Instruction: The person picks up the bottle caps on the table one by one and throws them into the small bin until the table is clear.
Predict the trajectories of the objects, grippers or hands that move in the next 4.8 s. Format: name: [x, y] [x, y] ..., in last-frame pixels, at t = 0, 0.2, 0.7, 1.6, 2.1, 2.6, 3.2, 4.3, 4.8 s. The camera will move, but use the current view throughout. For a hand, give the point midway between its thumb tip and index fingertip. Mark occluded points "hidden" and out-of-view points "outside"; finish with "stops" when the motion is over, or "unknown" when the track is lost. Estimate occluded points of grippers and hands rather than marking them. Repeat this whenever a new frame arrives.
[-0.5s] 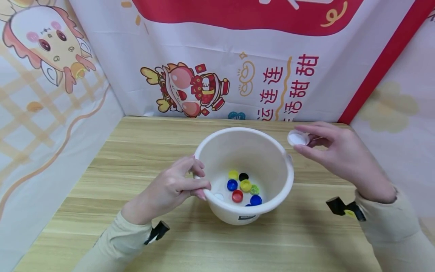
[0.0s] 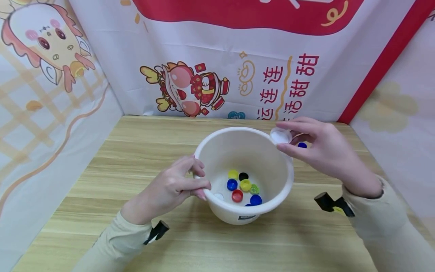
white bottle cap: [281, 136] [272, 138] [253, 139] [242, 181] [236, 205] stops
right hand: [274, 138] [265, 137] [247, 141] unknown

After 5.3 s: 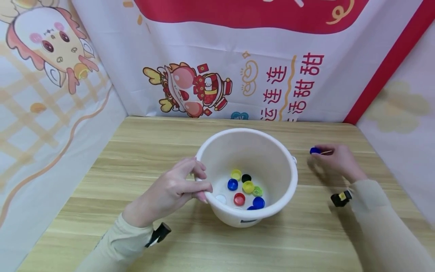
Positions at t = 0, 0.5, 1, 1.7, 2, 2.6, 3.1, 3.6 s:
blue bottle cap: [315, 151] [318, 153] [318, 155] [316, 154] [311, 151] [296, 146] [284, 142] hidden
right hand: [309, 150] [312, 151] [312, 152] [308, 151] [303, 149] [289, 143] [278, 141] unknown

